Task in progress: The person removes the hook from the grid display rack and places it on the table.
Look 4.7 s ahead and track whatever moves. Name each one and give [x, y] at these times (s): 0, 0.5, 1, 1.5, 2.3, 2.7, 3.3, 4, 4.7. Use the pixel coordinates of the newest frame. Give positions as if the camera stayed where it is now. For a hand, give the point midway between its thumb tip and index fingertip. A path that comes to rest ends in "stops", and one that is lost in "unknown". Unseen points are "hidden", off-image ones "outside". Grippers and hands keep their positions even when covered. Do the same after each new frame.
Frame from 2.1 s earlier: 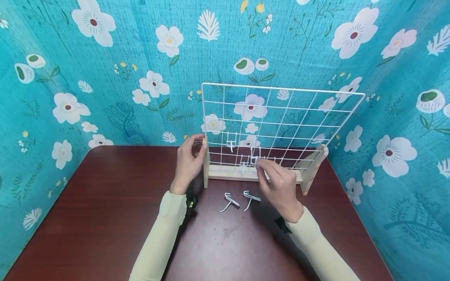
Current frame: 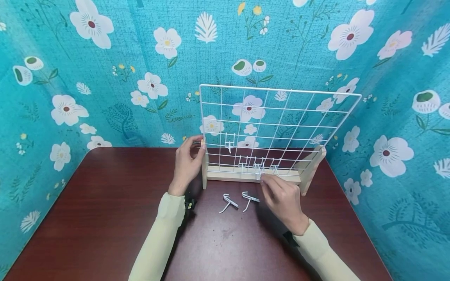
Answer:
white metal display hook: [259, 172] [260, 177] [263, 180] [265, 182] [270, 185] [271, 186] [271, 187] [269, 189] [264, 189]
right hand: [266, 180] [266, 183] [270, 185] [271, 188] [275, 191] [277, 191] [277, 194] [275, 196] [273, 194]

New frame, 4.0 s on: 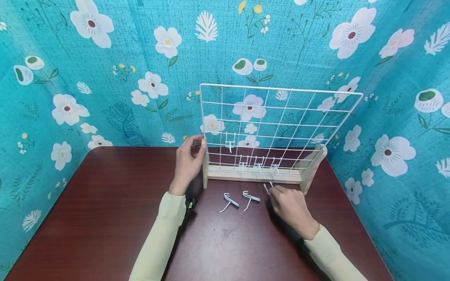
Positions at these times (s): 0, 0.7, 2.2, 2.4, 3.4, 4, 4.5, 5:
right hand: [276, 195] [274, 194] [269, 202] [270, 203] [270, 203] [264, 199] [257, 182] [255, 176]

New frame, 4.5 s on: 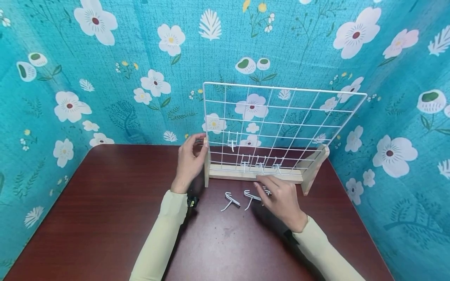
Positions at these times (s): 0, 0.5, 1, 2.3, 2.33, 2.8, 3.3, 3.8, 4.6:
right hand: [259, 182] [257, 176] [251, 170] [240, 157] [240, 157] [238, 154] [237, 152] [235, 151] [234, 150]

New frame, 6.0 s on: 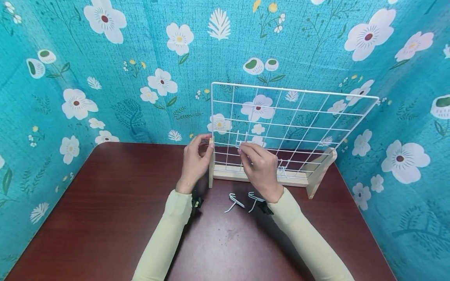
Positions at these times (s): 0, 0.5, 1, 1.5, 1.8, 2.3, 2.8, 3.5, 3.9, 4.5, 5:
white metal display hook: [241, 141] [243, 140] [246, 144] [252, 152] [255, 155] [264, 157] [271, 160] [285, 163] [289, 166] [296, 171] [299, 176]
right hand: [243, 148] [244, 146] [249, 151] [257, 158] [260, 161] [268, 164] [275, 165] [289, 170] [293, 172] [300, 176] [303, 181]

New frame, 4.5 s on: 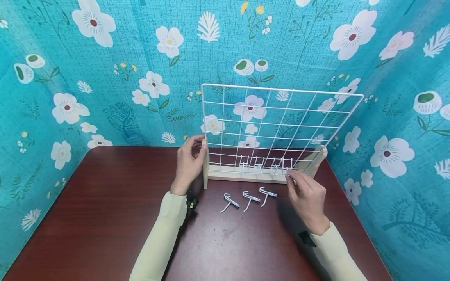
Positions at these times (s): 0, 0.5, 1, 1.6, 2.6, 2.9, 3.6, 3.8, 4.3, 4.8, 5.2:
white metal display hook: [288, 169] [290, 173] [291, 179] [291, 185] [287, 189] [285, 190] [284, 190] [284, 190] [284, 190] [283, 193] [282, 194]
right hand: [291, 174] [294, 179] [296, 184] [296, 191] [293, 196] [291, 197] [286, 201] stops

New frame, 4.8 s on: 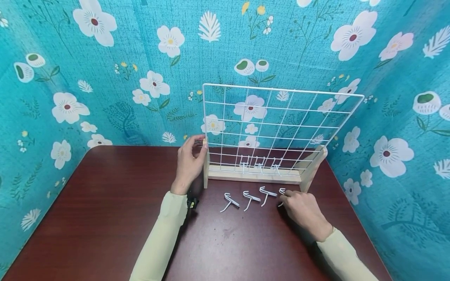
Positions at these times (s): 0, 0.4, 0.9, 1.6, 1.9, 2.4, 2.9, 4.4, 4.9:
right hand: [286, 202] [287, 199] [289, 190] [289, 181] [287, 179] [285, 176] [282, 175] [283, 171] [283, 168]

